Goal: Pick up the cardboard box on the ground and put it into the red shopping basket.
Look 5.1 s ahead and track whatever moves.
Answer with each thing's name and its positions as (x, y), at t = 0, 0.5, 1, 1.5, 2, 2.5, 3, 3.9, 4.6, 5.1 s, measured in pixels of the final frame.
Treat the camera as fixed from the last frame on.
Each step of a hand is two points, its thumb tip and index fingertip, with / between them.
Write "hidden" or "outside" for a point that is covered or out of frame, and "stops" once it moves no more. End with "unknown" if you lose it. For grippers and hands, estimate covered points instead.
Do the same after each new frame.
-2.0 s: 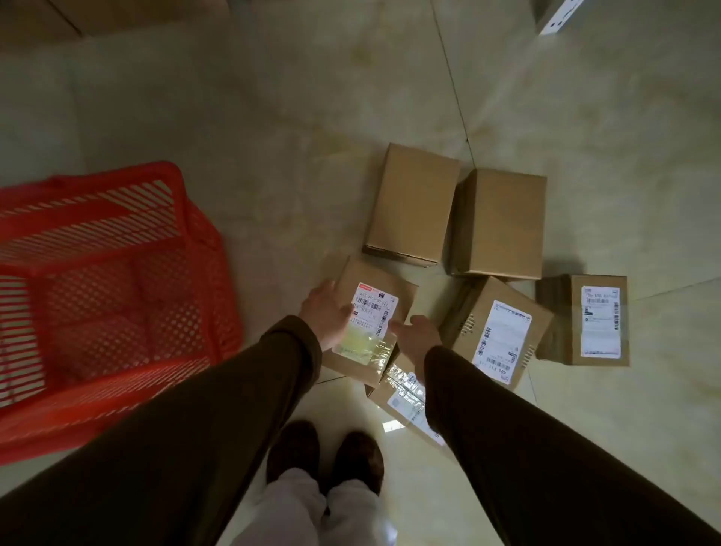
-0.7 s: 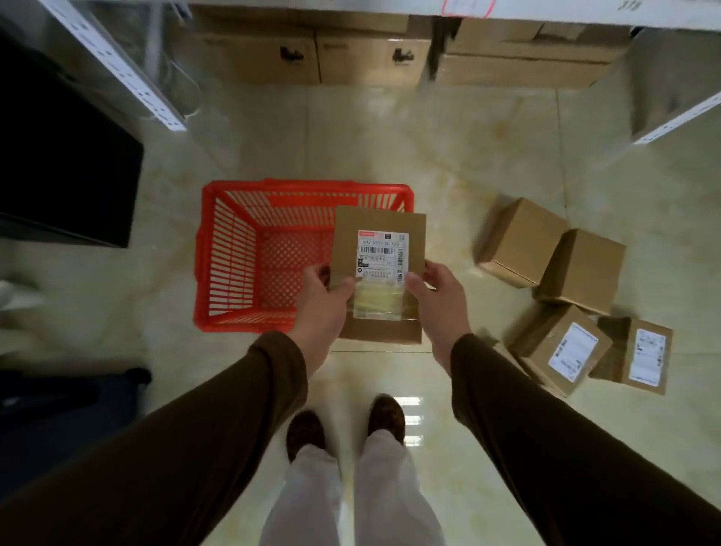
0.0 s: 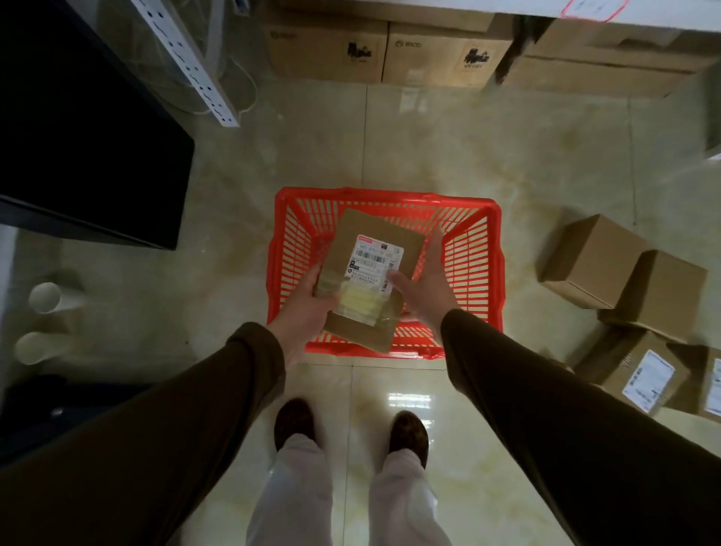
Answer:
cardboard box with white label and yellow tape: (370, 279) (374, 274) (364, 275) (356, 270) (338, 270) (336, 271) (327, 262) stops
left hand: (338, 296)/(342, 263) (345, 265)/(330, 240) (343, 259)/(344, 226) (331, 255)/(350, 218) (324, 253)/(334, 225) (318, 247)/(325, 220) (354, 264)/(349, 225) (593, 435)/(587, 392) (716, 402)/(692, 364) (699, 388)/(673, 355)
right hand: (390, 275)/(442, 227) (398, 283)/(422, 274) (379, 290)/(418, 268) (384, 289)/(383, 299) (363, 298)/(364, 308) (358, 304)/(360, 307) (406, 288)/(414, 275) (704, 461)/(691, 442) outside outside

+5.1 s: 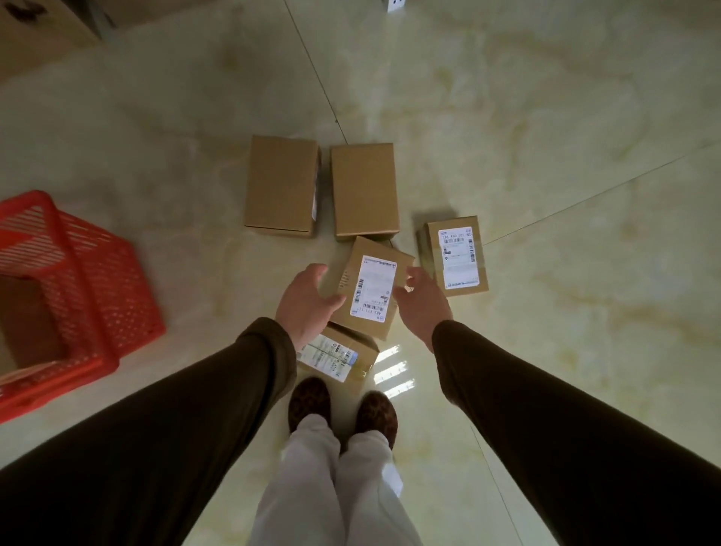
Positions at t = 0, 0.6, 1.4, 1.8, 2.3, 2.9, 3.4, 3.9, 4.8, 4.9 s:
cardboard box with large white label: (373, 287) (372, 285) (255, 293) (106, 324) outside outside outside outside (23, 317) (26, 317)
left hand: (344, 292)/(326, 265) (355, 305)/(349, 282) (211, 359)/(174, 304) (22, 419)/outside outside outside outside outside outside outside
right hand: (397, 285)/(402, 272) (388, 303)/(395, 287) (262, 318)/(274, 285) (88, 358)/(105, 313) outside outside outside outside/(18, 305) (20, 340)/(48, 351) (21, 340)/(52, 350)

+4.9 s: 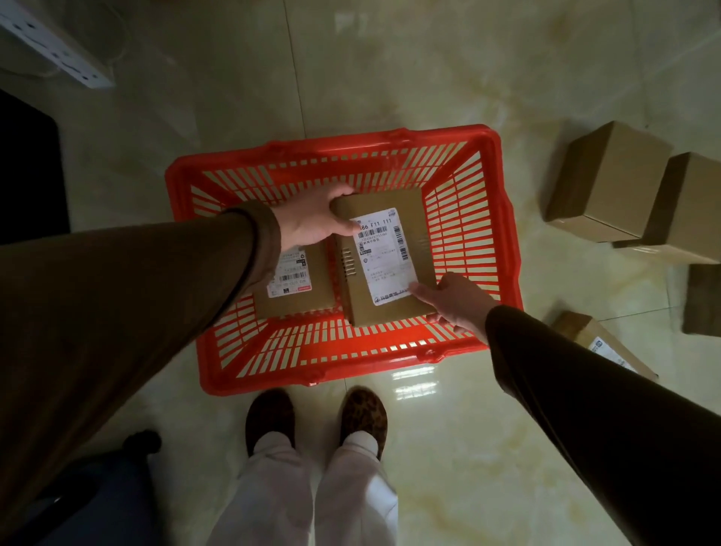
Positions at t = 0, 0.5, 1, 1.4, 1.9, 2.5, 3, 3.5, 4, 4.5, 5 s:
cardboard box with large white label: (384, 257) (365, 250) (354, 248) stops
slim taped cardboard box with label: (605, 350) (605, 350) (605, 350) (605, 350) (605, 350) (605, 350) (605, 350) (605, 350) (606, 365) (696, 360) (614, 363)
left hand: (360, 232)/(364, 204) (338, 233)/(338, 200) (327, 242)/(321, 191) (349, 312)/(331, 246) (491, 451)/(466, 373) (701, 447)/(673, 372) outside/(695, 380) (639, 390)/(584, 363) (607, 370)/(585, 362) (693, 371)/(678, 348) (607, 384)/(567, 324)
right hand: (409, 284)/(422, 301) (407, 281)/(398, 268) (399, 287)/(399, 270) (466, 320)/(475, 288) (671, 465)/(659, 408) outside outside (687, 356)/(668, 322) (621, 357)/(604, 336) outside/(691, 305) (647, 347)/(619, 296)

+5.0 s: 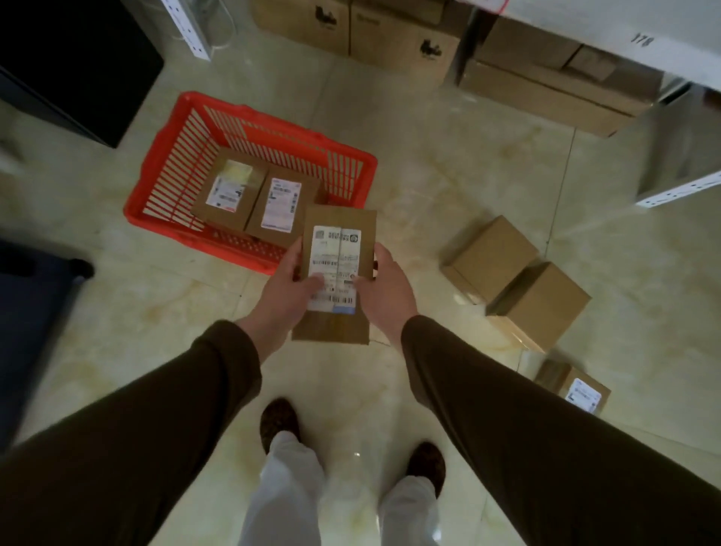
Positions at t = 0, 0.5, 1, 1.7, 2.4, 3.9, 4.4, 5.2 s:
slim taped cardboard box with label: (336, 274) (298, 214) (313, 198) (327, 211) stops
left hand: (322, 277)/(316, 234) (296, 207)/(274, 190) (309, 203)/(297, 188) (317, 230)/(314, 205) (318, 226)/(318, 202) (498, 277)/(483, 250) (498, 256)/(481, 232) (497, 240)/(486, 227)
right hand: (357, 273)/(361, 243) (316, 228)/(325, 202) (316, 203)/(324, 201) (322, 218)/(342, 210) (322, 220)/(335, 217) (545, 300)/(544, 297) (538, 271)/(533, 271) (526, 269)/(524, 263)

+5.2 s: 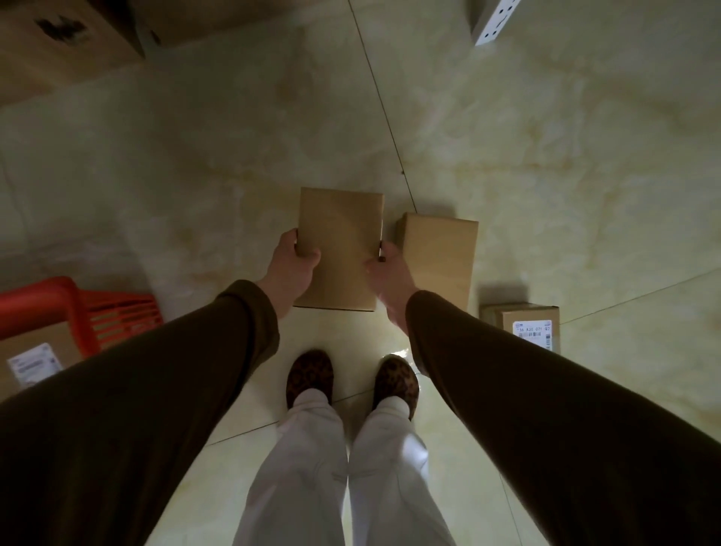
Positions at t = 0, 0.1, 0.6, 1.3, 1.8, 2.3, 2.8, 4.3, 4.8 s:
plain brown cardboard box: (339, 249) (336, 249) (298, 286) (91, 465) outside outside outside outside outside
left hand: (316, 247)/(300, 232) (307, 248)/(292, 230) (251, 301)/(231, 269) outside outside outside outside outside outside
right hand: (369, 264)/(369, 248) (369, 261)/(372, 242) (351, 307)/(355, 267) (118, 516)/(132, 449) outside outside outside outside outside

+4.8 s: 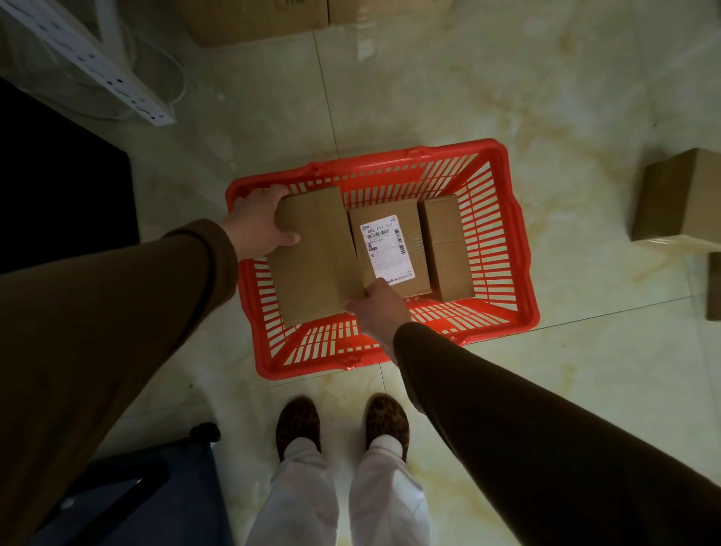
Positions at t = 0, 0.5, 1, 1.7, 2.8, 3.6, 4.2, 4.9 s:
plain brown cardboard box: (683, 199) (683, 199) (683, 199) (683, 199) (683, 199) (683, 199) (706, 189) (713, 169)
left hand: (300, 238)/(288, 196) (297, 245)/(286, 197) (311, 261)/(292, 207) (464, 339)/(443, 287) outside outside/(690, 190) outside/(700, 187) outside/(698, 165)
right hand: (345, 303)/(358, 293) (343, 310)/(355, 300) (373, 297)/(385, 284) (585, 361)/(588, 343) outside outside outside outside

